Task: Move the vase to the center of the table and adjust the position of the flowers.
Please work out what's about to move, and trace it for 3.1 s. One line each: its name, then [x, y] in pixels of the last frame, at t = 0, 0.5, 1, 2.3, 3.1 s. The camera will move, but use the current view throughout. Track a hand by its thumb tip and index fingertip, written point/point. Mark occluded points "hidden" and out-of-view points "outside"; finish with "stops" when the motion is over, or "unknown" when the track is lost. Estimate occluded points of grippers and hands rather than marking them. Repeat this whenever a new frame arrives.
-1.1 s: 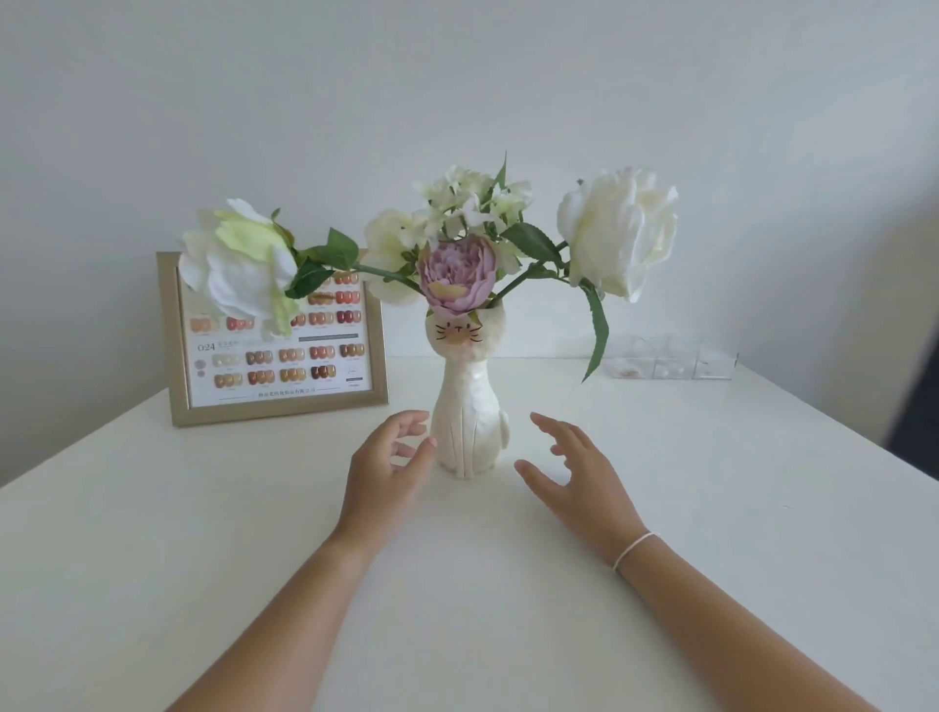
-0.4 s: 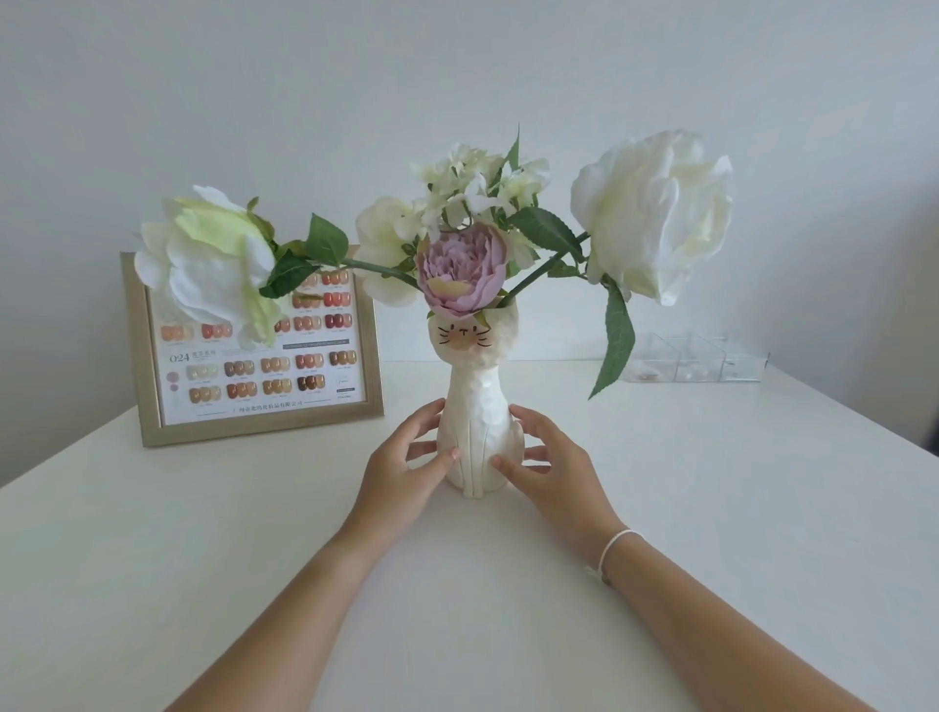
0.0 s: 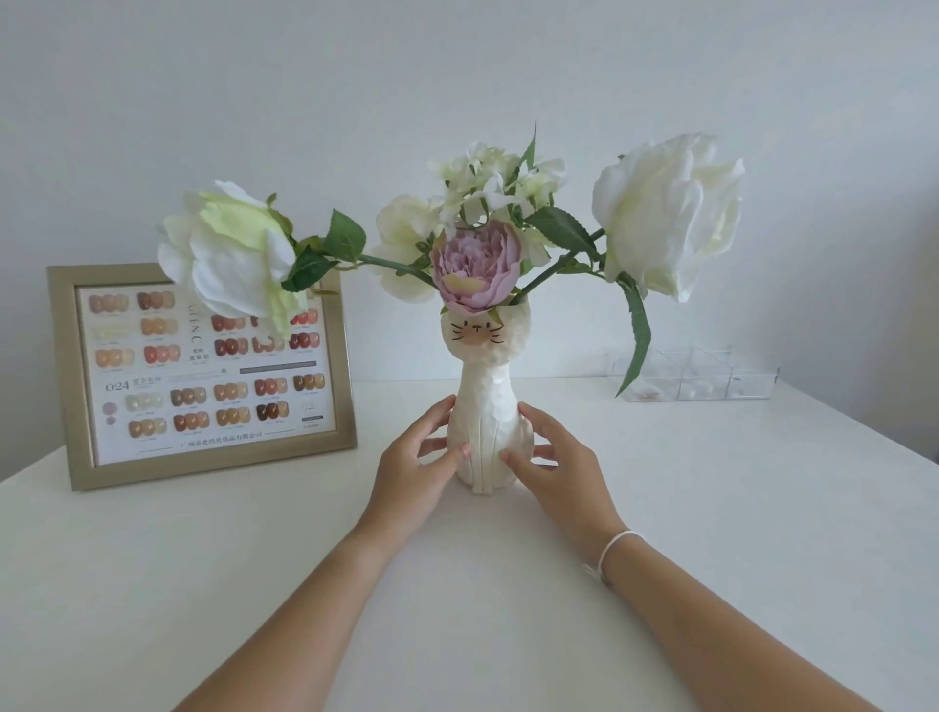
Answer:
white cat-shaped vase with flowers: [486, 401] [516, 363] [524, 356] stops
white rose with green-tinted petals: [232, 257] [336, 245] [356, 246] [360, 244] [438, 238]
large cream-white rose: [669, 214] [659, 205] [659, 210] [652, 214] [602, 232]
left hand: [469, 447]/[462, 394] [504, 399]/[500, 361] [513, 389]/[511, 351] [449, 360]/[429, 317] [435, 248]/[417, 213]
right hand: [503, 449]/[514, 400] [532, 401]/[539, 363] [540, 390]/[546, 356] [588, 373]/[625, 337] [583, 251]/[608, 213]

